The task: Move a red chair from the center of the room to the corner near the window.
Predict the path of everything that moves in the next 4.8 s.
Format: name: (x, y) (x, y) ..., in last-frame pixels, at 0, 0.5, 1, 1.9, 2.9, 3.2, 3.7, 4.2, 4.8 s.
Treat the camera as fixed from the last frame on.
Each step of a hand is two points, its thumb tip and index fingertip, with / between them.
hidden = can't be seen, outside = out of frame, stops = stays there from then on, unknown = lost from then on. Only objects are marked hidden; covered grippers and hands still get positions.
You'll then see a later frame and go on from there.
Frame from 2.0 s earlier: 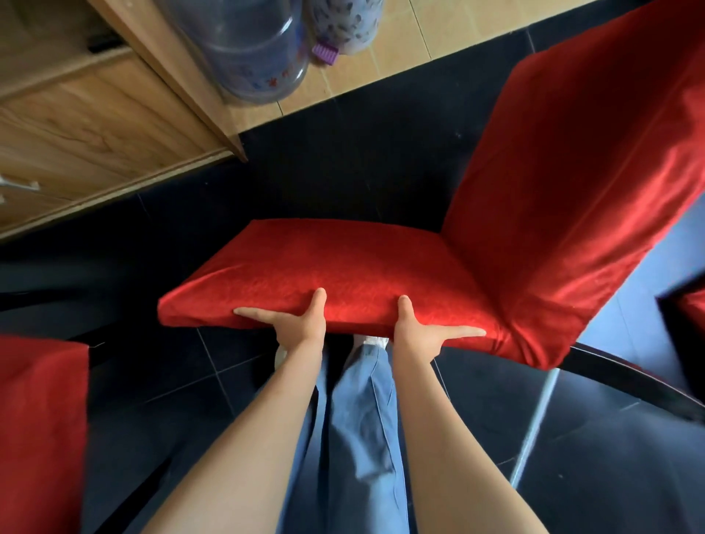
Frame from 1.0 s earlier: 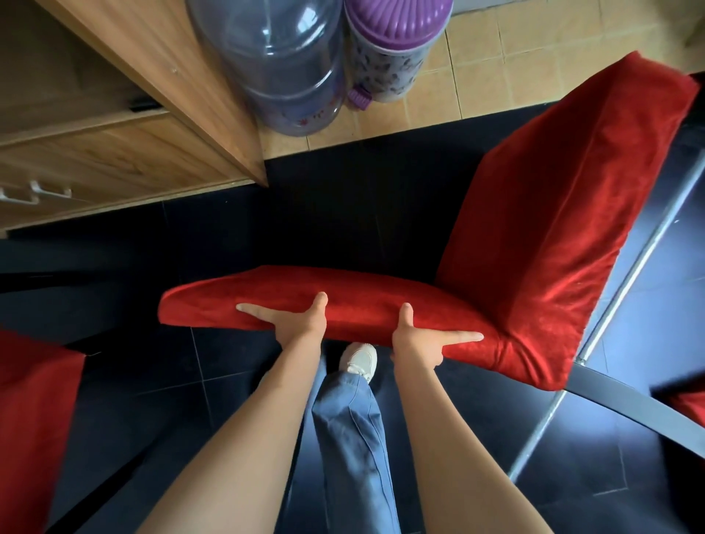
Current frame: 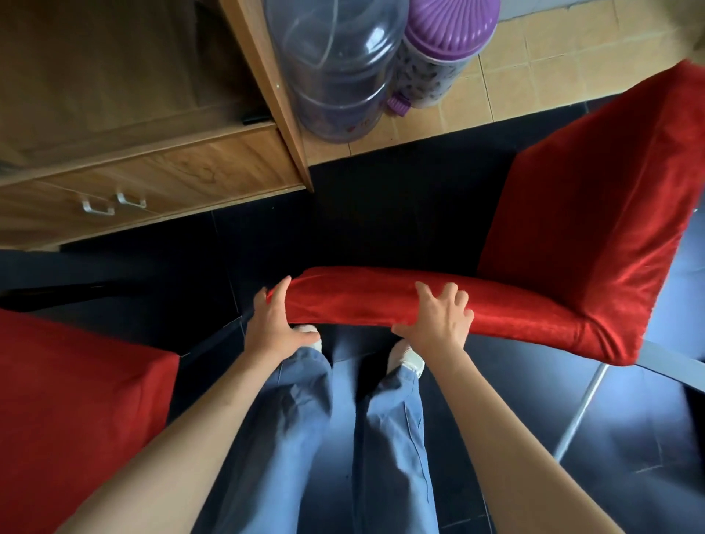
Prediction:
red fabric-covered chair: (534, 286) (517, 289) (513, 294) (512, 299) (674, 323) outside outside outside outside
left hand: (320, 333)/(288, 275) (316, 328)/(297, 276) (310, 326)/(299, 279) (316, 329)/(299, 288) (355, 311)/(340, 246) (424, 335)/(383, 243) outside unknown
right hand: (394, 322)/(420, 284) (361, 326)/(380, 271) (369, 326)/(379, 269) (374, 327)/(401, 299) (437, 322)/(470, 281) (512, 342)/(545, 289) outside outside outside

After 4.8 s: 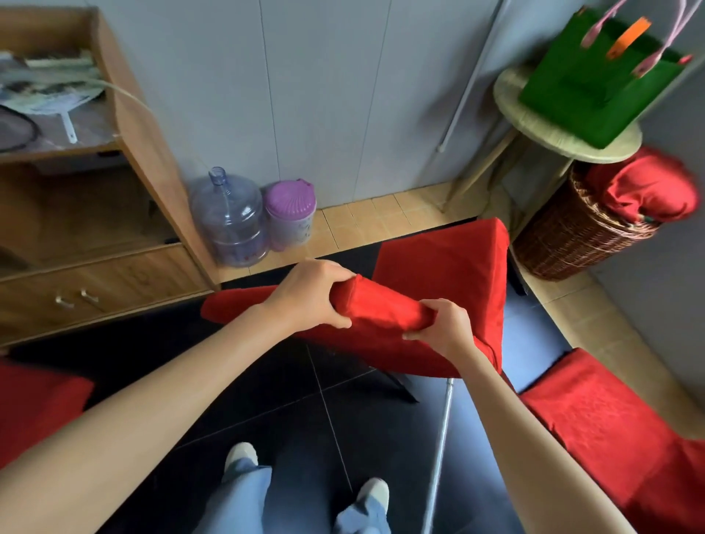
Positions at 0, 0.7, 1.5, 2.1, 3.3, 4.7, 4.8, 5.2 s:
red fabric-covered chair: (397, 308) (428, 307) (449, 314) (463, 322) (457, 325) (436, 317) stops
left hand: (355, 322)/(359, 276) (495, 350)/(483, 294) (490, 381)/(495, 302) (476, 370)/(487, 299) (452, 308)/(474, 280) (535, 359)/(564, 322) (573, 380)/(600, 345) outside
right hand: (399, 338)/(414, 305) (480, 359)/(487, 319) (565, 388)/(577, 339) (614, 401)/(648, 332) (561, 422)/(634, 380) (533, 466)/(631, 464) (562, 489)/(660, 495) outside

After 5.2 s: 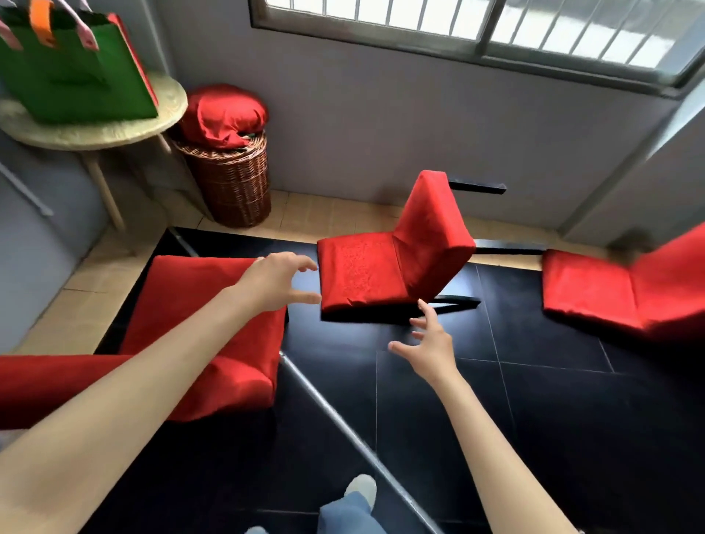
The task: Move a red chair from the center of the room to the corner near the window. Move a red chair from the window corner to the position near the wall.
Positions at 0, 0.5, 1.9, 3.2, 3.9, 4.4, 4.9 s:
left hand: (319, 297)/(316, 267) (363, 256)/(354, 241) (354, 301)/(337, 293) (356, 294)/(334, 308) stops
right hand: (387, 344)/(418, 300) (412, 273)/(432, 247) (379, 296)/(397, 289) (380, 290)/(406, 302) (379, 291)/(406, 303) (381, 289)/(392, 303) (382, 290)/(406, 302)

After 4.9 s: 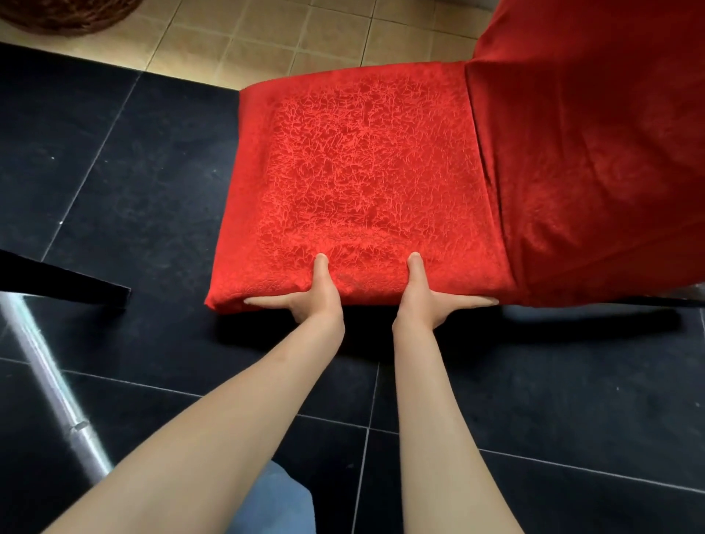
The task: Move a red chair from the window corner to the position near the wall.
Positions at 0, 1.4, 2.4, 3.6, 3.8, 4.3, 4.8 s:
red fabric-covered chair: (493, 187) outside outside outside outside outside outside
left hand: (318, 252)/(251, 308) (230, 149)/(61, 258) outside/(170, 108) outside outside outside outside
right hand: (410, 253)/(484, 298) (398, 134)/(591, 202) outside outside outside outside outside

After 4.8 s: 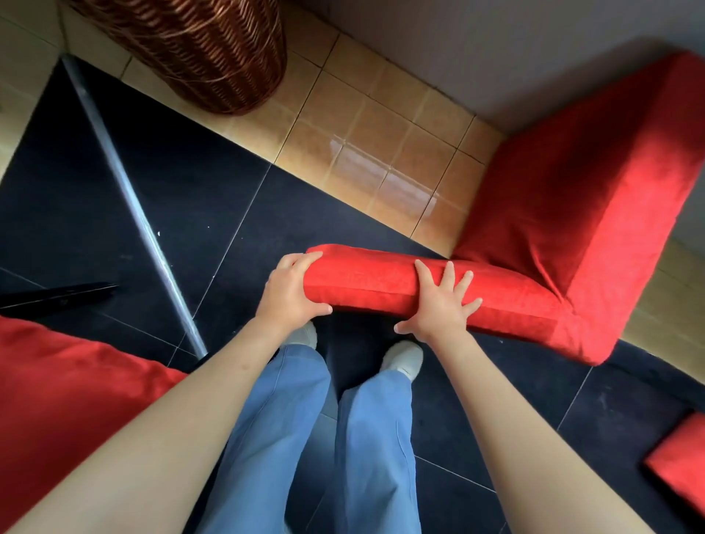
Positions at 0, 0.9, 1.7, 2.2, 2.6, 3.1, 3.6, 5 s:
red fabric-covered chair: (523, 270) (503, 273) (527, 282) (568, 307) (598, 347) (697, 423) outside outside
left hand: (332, 310)/(319, 252) (328, 310)/(319, 246) (336, 304)/(328, 252) (320, 315)/(309, 263) (327, 336)/(317, 270) (434, 476)/(405, 342) outside unknown
right hand: (394, 327)/(419, 258) (385, 310)/(398, 255) (395, 308)/(419, 270) (394, 324)/(426, 294) (415, 351)/(459, 322) (517, 434)/(588, 422) (677, 509)/outside outside

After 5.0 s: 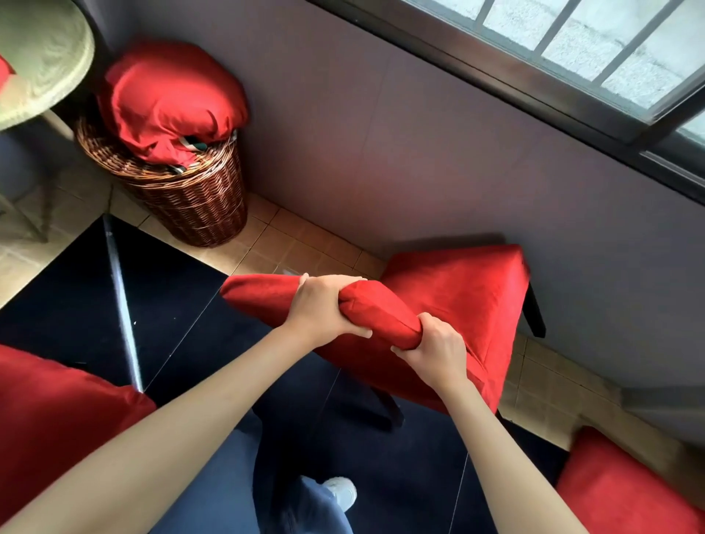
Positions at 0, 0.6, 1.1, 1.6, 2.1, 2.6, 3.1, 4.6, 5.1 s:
red fabric-covered chair: (408, 319) (425, 336) (428, 347) (438, 360) (447, 367) (455, 371) (449, 360) (425, 343) (425, 343)
left hand: (374, 332)/(364, 277) (436, 387)/(442, 319) (406, 407)/(437, 340) (459, 471)/(512, 388) (437, 439)/(473, 395) (467, 442)/(508, 405) (482, 452)/(535, 417) (463, 502)/(539, 473) outside
right hand: (393, 346)/(419, 333) (437, 384)/(463, 370) (467, 424)/(494, 411) (516, 477)/(555, 436) (550, 513)/(633, 470) outside/(645, 511) outside outside outside

